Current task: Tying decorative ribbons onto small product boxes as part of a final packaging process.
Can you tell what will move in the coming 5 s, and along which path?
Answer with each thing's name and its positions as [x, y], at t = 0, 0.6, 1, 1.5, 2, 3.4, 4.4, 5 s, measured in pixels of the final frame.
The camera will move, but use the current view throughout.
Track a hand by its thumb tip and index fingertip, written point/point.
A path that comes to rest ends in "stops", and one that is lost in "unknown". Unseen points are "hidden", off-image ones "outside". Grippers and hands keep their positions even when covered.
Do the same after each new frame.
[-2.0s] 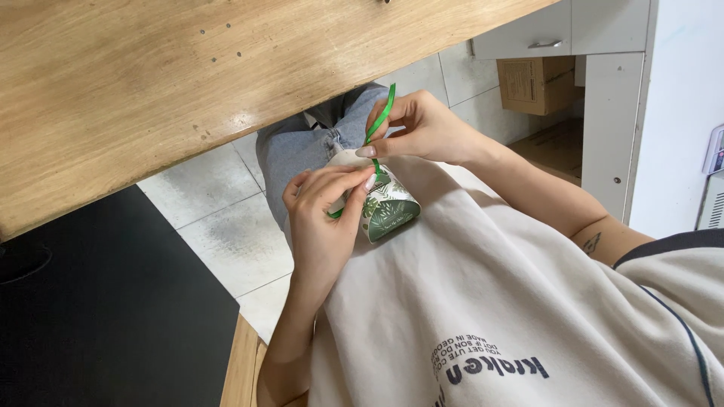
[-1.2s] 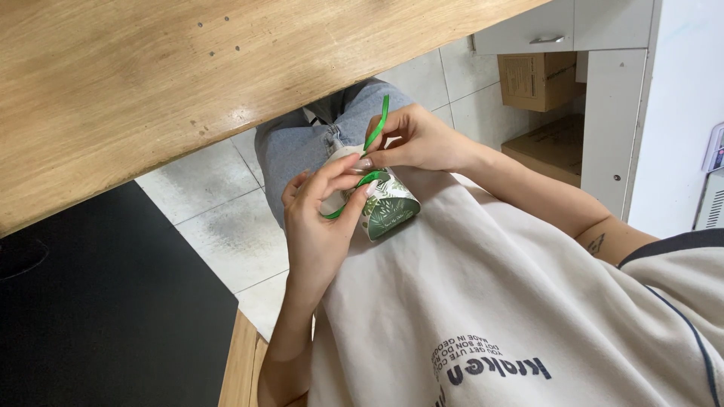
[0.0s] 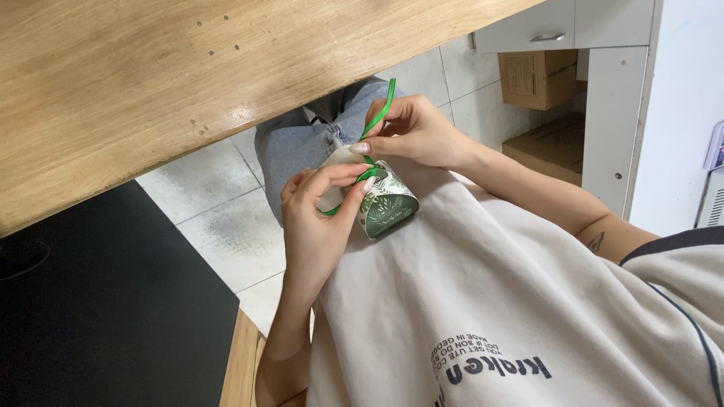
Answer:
green satin ribbon: [371, 167] [369, 169] [366, 166] [355, 151] [343, 183] [354, 193] [365, 181] [383, 171]
left hand: [364, 183]/[360, 171] [364, 181]/[346, 159] [368, 183]/[368, 166] [368, 179]/[357, 177] [344, 178]/[339, 185] [352, 178]/[352, 180] [363, 178]/[365, 173] [370, 182]/[372, 177]
right hand: [368, 147]/[364, 145] [365, 157]/[364, 153] [369, 163]/[366, 158] [363, 164]/[364, 161] [443, 95]/[419, 101] [435, 107]/[390, 140] [364, 169]/[355, 160] [388, 156]/[398, 156]

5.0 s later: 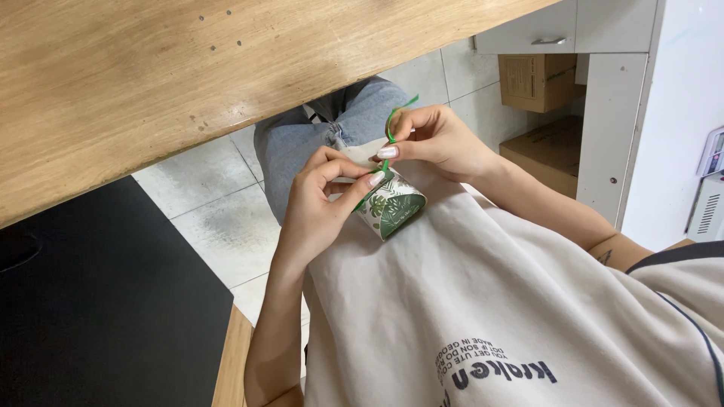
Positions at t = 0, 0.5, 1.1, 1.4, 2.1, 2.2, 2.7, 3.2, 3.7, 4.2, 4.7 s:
green satin ribbon: [385, 168] [379, 171] [379, 170] [377, 168] [365, 140] [366, 140] [360, 144] [361, 194] [359, 197] [375, 181] [376, 180]
left hand: [372, 179]/[373, 174] [373, 184]/[372, 171] [374, 182]/[372, 171] [375, 181]/[370, 173] [375, 176]/[367, 175] [373, 175]/[365, 178] [371, 176]/[358, 179] stops
right hand: [390, 153]/[400, 154] [396, 161]/[407, 160] [390, 143]/[395, 142] [377, 150]/[380, 149] [369, 162]/[371, 160] [368, 163]/[371, 161] [367, 159]/[361, 133] [397, 190]/[388, 179] [381, 200]/[381, 177] [396, 176]/[414, 152] [401, 179]/[388, 166]

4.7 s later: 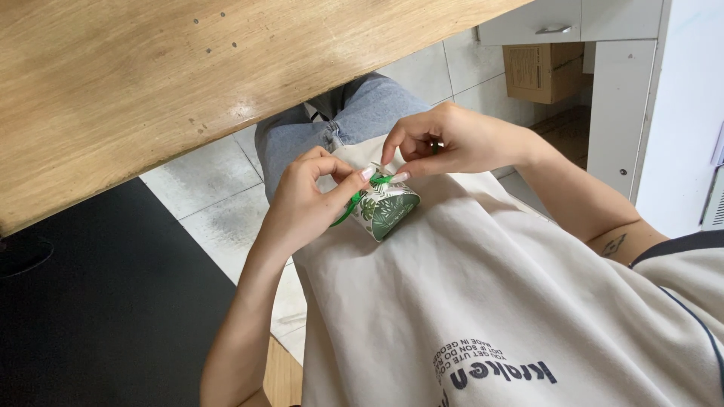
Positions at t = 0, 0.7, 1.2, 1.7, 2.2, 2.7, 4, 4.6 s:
small green and white leaf-patterned box: [384, 203] [383, 206] [384, 202] [381, 203] [375, 206] [377, 209] [375, 217] [376, 217]
green satin ribbon: [377, 181] [377, 180] [375, 176] [363, 173] [362, 169] [353, 194] [351, 202] [351, 201]
left hand: [365, 177]/[360, 181] [369, 176]/[363, 181] [367, 173]/[359, 177] [360, 189]/[366, 161] [356, 176]/[353, 167] [365, 182]/[354, 178] [363, 183]/[358, 190] [363, 183]/[360, 193]
right hand: [401, 179]/[388, 167] [397, 154]/[393, 146] [372, 164]/[370, 157] [369, 160]/[364, 156] [367, 165]/[360, 161] [369, 172]/[360, 162] [377, 233]/[372, 194] [376, 229]/[364, 189]

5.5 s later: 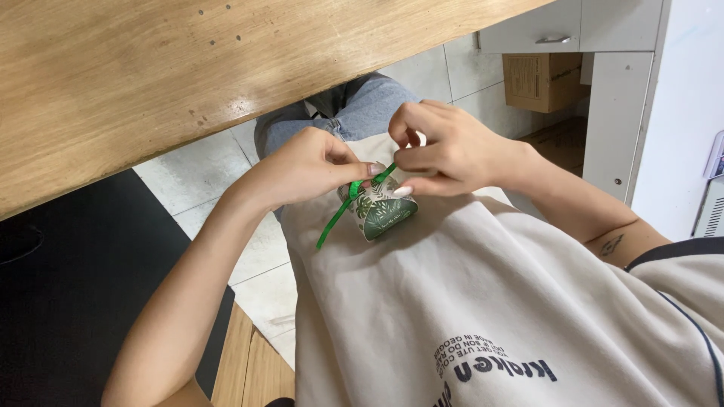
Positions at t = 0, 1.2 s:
right hand: [401, 196]/[407, 168] [409, 168]/[393, 160]

